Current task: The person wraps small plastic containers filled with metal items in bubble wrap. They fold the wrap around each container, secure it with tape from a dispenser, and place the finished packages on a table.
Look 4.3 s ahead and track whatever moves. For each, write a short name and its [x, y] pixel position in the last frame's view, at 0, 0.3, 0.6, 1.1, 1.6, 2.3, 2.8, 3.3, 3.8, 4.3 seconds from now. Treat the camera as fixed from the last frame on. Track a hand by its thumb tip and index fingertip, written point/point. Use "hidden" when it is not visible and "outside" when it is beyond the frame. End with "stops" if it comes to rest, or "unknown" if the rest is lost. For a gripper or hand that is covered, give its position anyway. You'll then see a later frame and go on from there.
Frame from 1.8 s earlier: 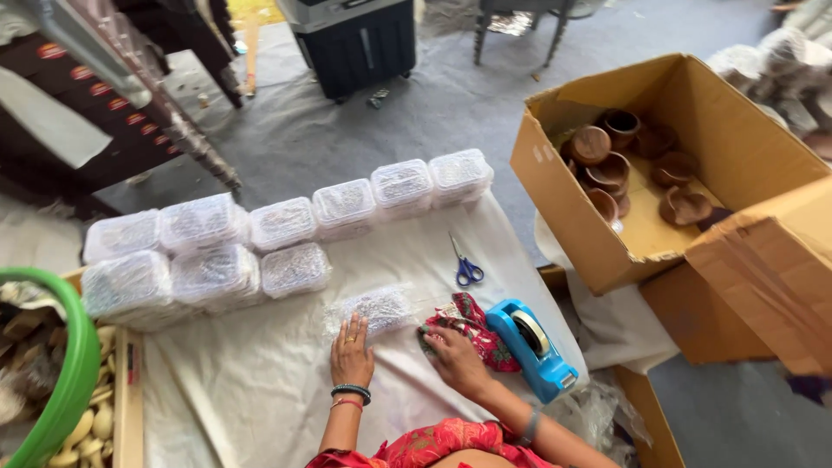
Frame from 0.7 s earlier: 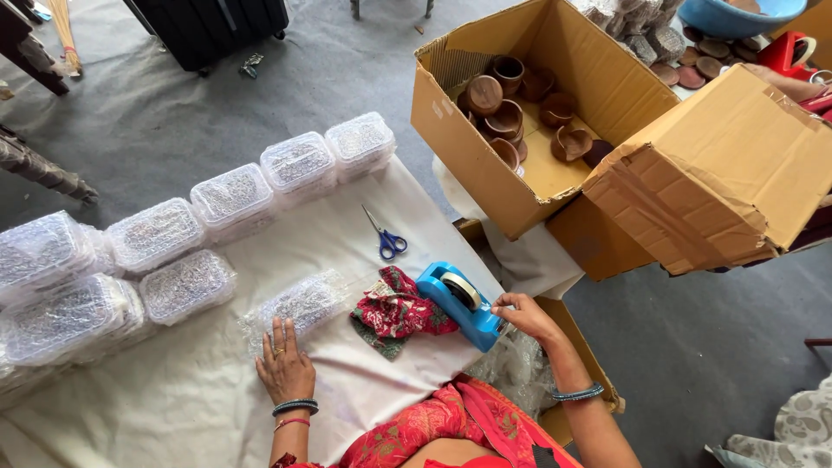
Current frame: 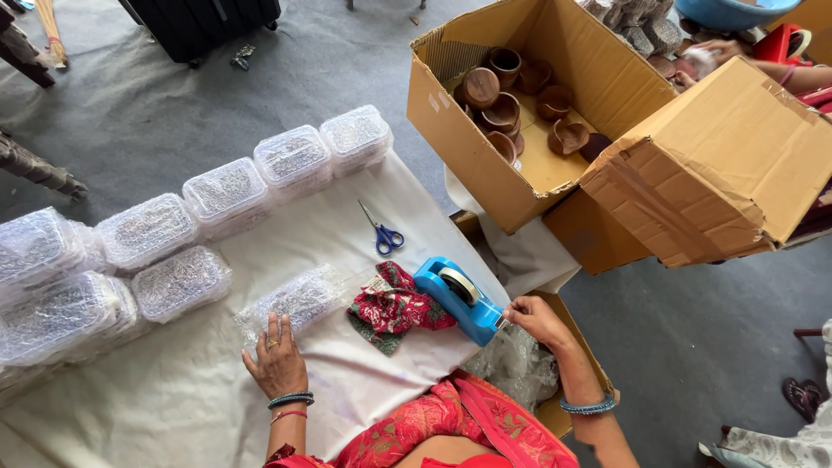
left hand: [292, 337]/[284, 316] [289, 338]/[282, 316] [291, 342]/[281, 317] [294, 343]/[284, 314] [287, 355]/[285, 316] [287, 355]/[286, 318] [287, 360]/[285, 318] [287, 358]/[285, 318] [291, 358]/[286, 317] [300, 333]/[275, 314]
right hand: [503, 312]/[506, 316] [508, 327]/[512, 329] [505, 329]/[505, 330] [529, 326]/[530, 322] [333, 337]/[337, 334] [302, 305]/[312, 307] [312, 315]/[335, 304] [351, 313]/[356, 310] [321, 313]/[327, 318] [310, 310]/[318, 313]

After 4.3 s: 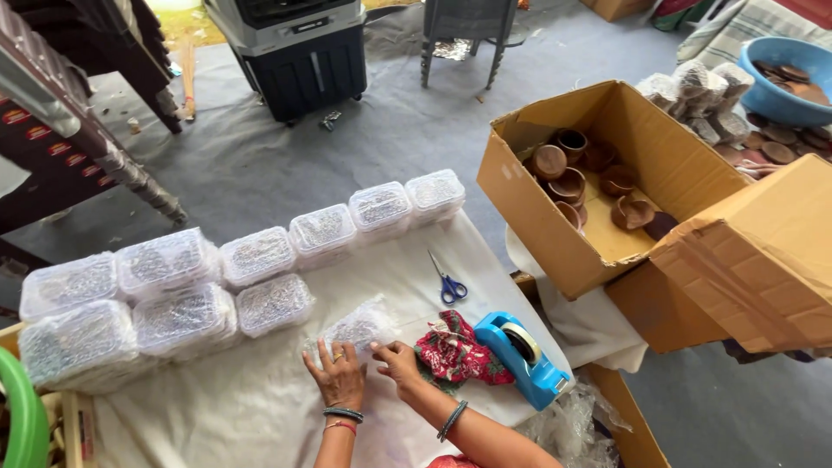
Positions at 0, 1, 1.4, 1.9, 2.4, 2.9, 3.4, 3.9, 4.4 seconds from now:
small bubble-wrapped plastic container: [360, 330] [374, 340] [378, 344] [378, 348] stops
left hand: [363, 364]/[344, 343] [375, 355]/[343, 323] [375, 342]/[335, 317] [381, 353]/[351, 320] [383, 356]/[376, 336] [381, 350]/[374, 330] [380, 349]/[374, 333] [378, 350]/[373, 332] [354, 354]/[366, 328]
right hand: [374, 344]/[379, 348] [385, 345]/[382, 319] [387, 343]/[385, 314] [383, 354]/[376, 325] [385, 349]/[380, 335] [397, 342]/[394, 315] [398, 333]/[394, 329] [390, 336]/[390, 325] [390, 334]/[392, 325]

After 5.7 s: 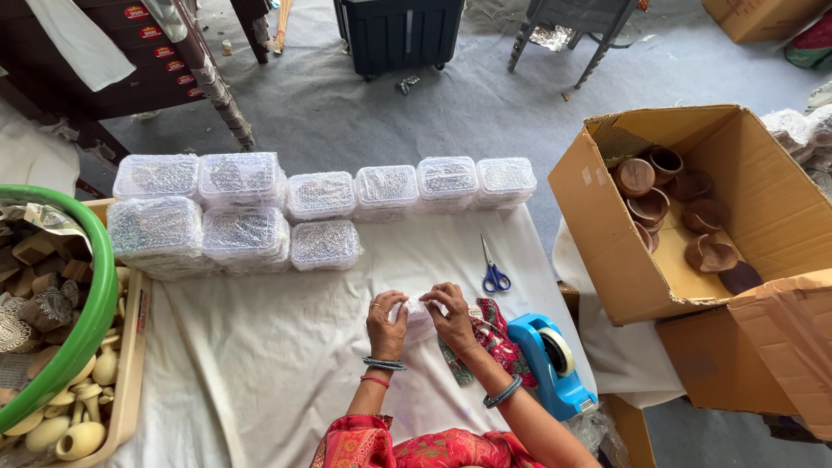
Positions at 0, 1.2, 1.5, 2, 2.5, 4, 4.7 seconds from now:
right hand: [427, 305]/[421, 298] [426, 313]/[421, 306] [431, 285]/[437, 276] [416, 312]/[414, 286] [416, 308]/[415, 284] [425, 305]/[422, 293] [415, 315]/[412, 296]

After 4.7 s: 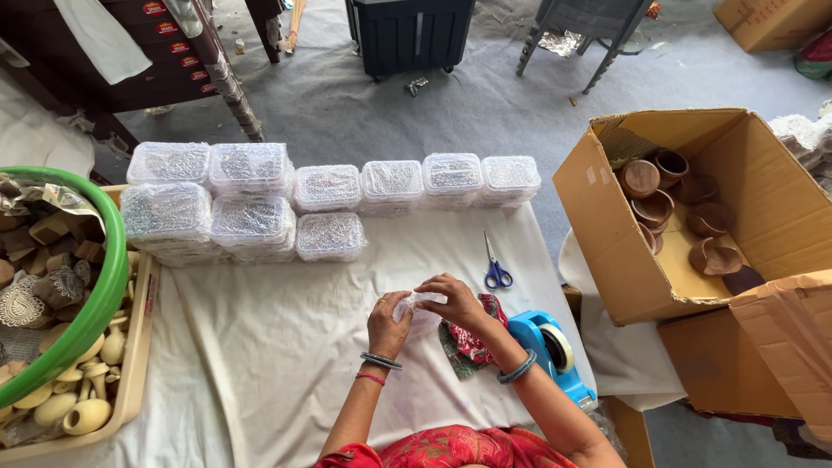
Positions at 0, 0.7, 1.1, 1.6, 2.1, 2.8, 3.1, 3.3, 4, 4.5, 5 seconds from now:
small bubble-wrapped plastic container: [416, 313] [403, 294] [414, 305] [418, 306] [411, 309] [407, 309] [409, 306] [420, 306] stops
left hand: [410, 309]/[408, 294] [411, 302]/[385, 276] [426, 333]/[393, 294] [417, 312]/[406, 285] [416, 313]/[407, 287] [418, 314]/[403, 276] [416, 310]/[413, 283] [416, 311]/[412, 287] [407, 302]/[404, 299] [412, 307]/[413, 294] [413, 306]/[410, 294]
right hand: [418, 308]/[416, 290] [431, 297]/[438, 285] [408, 310]/[427, 281] [420, 316]/[426, 271] [415, 312]/[416, 292] [413, 300]/[414, 295] [416, 298]/[420, 288] [429, 293]/[433, 277] [424, 295]/[431, 294] [427, 288]/[431, 277] [439, 282]/[438, 278]

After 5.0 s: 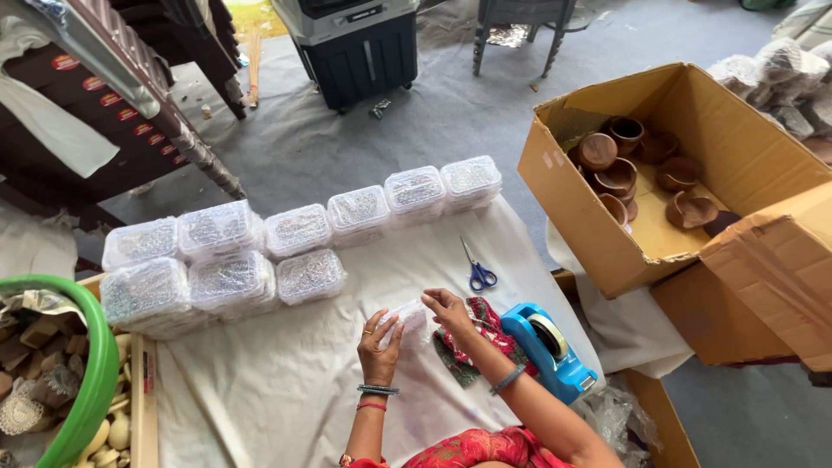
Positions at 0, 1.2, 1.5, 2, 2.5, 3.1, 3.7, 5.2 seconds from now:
right hand: [422, 298]/[423, 293] [579, 360]/[582, 364] [597, 372]/[600, 381] [595, 386]/[595, 390] [503, 341]/[506, 345] [408, 311]/[414, 315] [405, 318]/[414, 316] [411, 325]/[418, 316]

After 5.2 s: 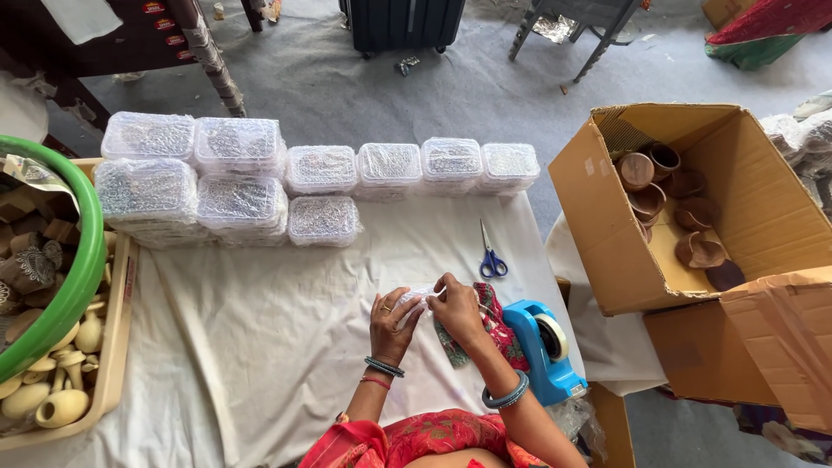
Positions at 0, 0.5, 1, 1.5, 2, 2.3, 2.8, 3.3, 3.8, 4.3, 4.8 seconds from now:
small bubble-wrapped plastic container: [417, 302] [422, 301] [421, 299] [396, 289] [415, 298] [427, 310] stops
left hand: [422, 310]/[420, 297] [421, 308]/[418, 296] [418, 306]/[414, 291] [371, 293]/[360, 284] [395, 319]/[378, 316] [426, 326]/[389, 278] [423, 304]/[405, 283] [428, 309]/[415, 276] [420, 306]/[411, 283] [424, 308]/[420, 297] [423, 307]/[421, 297]
right hand: [429, 297]/[437, 290] [428, 301]/[450, 305] [445, 299]/[455, 295] [453, 305]/[447, 309] [433, 303]/[439, 293] [441, 304]/[444, 280] [431, 300]/[426, 285] [434, 300]/[426, 290] [427, 301]/[427, 294] [467, 291]/[463, 277] [437, 305]/[439, 300]

